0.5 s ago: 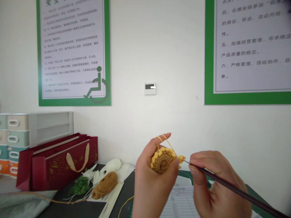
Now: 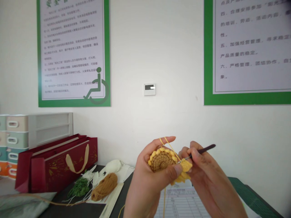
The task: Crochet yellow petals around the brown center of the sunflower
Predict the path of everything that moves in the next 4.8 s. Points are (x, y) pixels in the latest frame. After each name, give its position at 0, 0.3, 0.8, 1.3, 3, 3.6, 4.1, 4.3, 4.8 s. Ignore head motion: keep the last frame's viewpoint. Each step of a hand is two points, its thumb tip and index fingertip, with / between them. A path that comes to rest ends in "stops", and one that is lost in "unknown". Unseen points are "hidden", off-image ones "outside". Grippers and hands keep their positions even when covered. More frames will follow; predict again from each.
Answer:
crocheted sunflower with yellow yarn: (165, 163) (165, 163) (175, 169) (172, 171) (171, 170) (168, 171) (164, 168) (165, 168) (169, 171)
dark-handled crochet hook: (196, 154) (217, 166) (222, 189) (222, 160) (206, 185) (201, 157) (207, 165) (214, 184) (209, 156)
left hand: (189, 165)/(172, 139) (186, 159)/(168, 136) (191, 171)/(183, 143) (190, 185)/(183, 148) (197, 168)/(179, 142) (192, 178)/(182, 148) (192, 166)/(168, 132) (189, 163)/(168, 134) (199, 178)/(175, 136)
right hand: (194, 148)/(195, 162) (195, 159)/(197, 161) (202, 172)/(205, 178) (219, 158)/(212, 163) (195, 172)/(200, 177) (200, 149)/(199, 165) (184, 161)/(188, 163) (185, 166)/(188, 164) (198, 156)/(194, 157)

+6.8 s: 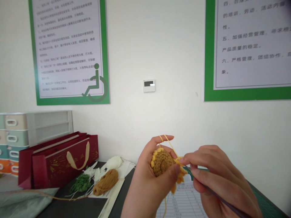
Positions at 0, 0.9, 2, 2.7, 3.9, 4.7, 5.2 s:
crocheted sunflower with yellow yarn: (164, 163) (165, 162) (168, 158) (162, 155) (168, 165) (166, 162) (169, 167)
dark-handled crochet hook: (216, 195) (238, 171) hidden (201, 149) (218, 153) (201, 177) (207, 153)
left hand: (187, 161)/(172, 139) (188, 161)/(173, 139) (184, 151)/(163, 129) (182, 155)/(159, 125) (188, 181)/(171, 126) (188, 163)/(168, 132) (190, 186)/(181, 141)
right hand: (196, 174)/(191, 178) (207, 167)/(203, 164) unknown

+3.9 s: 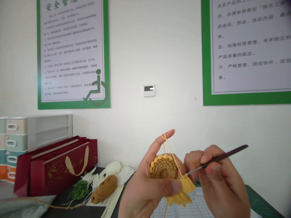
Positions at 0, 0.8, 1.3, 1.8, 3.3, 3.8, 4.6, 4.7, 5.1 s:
crocheted sunflower with yellow yarn: (167, 172) (165, 169) (169, 174) (163, 167) stops
dark-handled crochet hook: (215, 160) (200, 184) (205, 159) (202, 160) (200, 159) (197, 160) (195, 158) (196, 159) (199, 187)
left hand: (187, 188)/(170, 132) (187, 170)/(168, 138) (189, 193)/(180, 147) (185, 166)/(161, 131) (182, 159)/(160, 134) (183, 162)/(164, 135) (179, 159)/(159, 134) (179, 160)/(159, 133) (180, 159)/(161, 135)
right hand: (211, 163)/(203, 165) (189, 170)/(186, 178) (204, 151)/(202, 168) (183, 158)/(183, 160) (179, 157)/(181, 158) (181, 157)/(182, 159) (182, 153)/(180, 159) (181, 155)/(180, 159) (184, 166)/(183, 165)

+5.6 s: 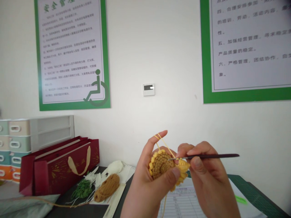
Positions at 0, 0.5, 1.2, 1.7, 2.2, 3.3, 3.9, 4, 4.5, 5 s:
dark-handled crochet hook: (205, 157) (206, 151) (222, 154) (215, 197) (209, 192) (215, 157) (214, 169) (214, 169) (208, 167) (207, 167)
left hand: (184, 165)/(162, 133) (184, 165)/(167, 137) (183, 164)/(168, 138) (184, 163)/(169, 137) (186, 162)/(169, 137) (186, 164)/(158, 133) (184, 163)/(157, 133) (184, 165)/(158, 134) (180, 165)/(157, 135) (181, 163)/(160, 136)
right hand: (193, 157)/(193, 158) (197, 149)/(193, 153) (204, 157)/(200, 157) (192, 178)/(188, 183) (192, 177)/(189, 179) (191, 154)/(189, 157) (184, 161)/(189, 162) (185, 162)/(191, 164) (184, 162)/(190, 164) (183, 162)/(189, 164)

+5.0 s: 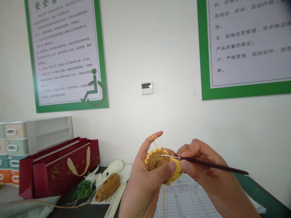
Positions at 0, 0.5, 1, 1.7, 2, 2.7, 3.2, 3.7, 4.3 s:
left hand: (179, 160)/(158, 133) (179, 161)/(161, 135) (181, 159)/(157, 133) (179, 156)/(157, 131) (178, 155)/(156, 131) (178, 158)/(156, 132) (175, 155)/(155, 132) (174, 153)/(154, 131) (174, 152)/(153, 131)
right hand: (180, 159)/(187, 161) (182, 160)/(189, 161) (181, 158)/(189, 160) (181, 156)/(185, 158) (182, 156)/(186, 156) (180, 154)/(184, 156) (177, 154)/(181, 155) (179, 152)/(182, 154) (182, 152)/(183, 155)

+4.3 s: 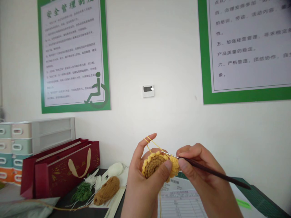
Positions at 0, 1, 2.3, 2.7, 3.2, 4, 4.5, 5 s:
dark-handled crochet hook: (205, 169) (206, 168) (201, 166) (198, 165) (200, 163) (201, 164) (201, 165) (199, 163)
left hand: (173, 158)/(153, 136) (176, 157)/(154, 135) (170, 160)/(151, 137) (169, 159)/(151, 137) (173, 161)/(153, 137) (172, 160)/(149, 134) (174, 161)/(145, 132) (174, 160)/(146, 132)
right hand: (181, 158)/(182, 161) (180, 158)/(182, 160) (176, 158)/(178, 160) (176, 159)/(176, 159) (177, 157)/(178, 158) (178, 158)/(178, 160) (179, 158)/(180, 161) (178, 157)/(179, 160)

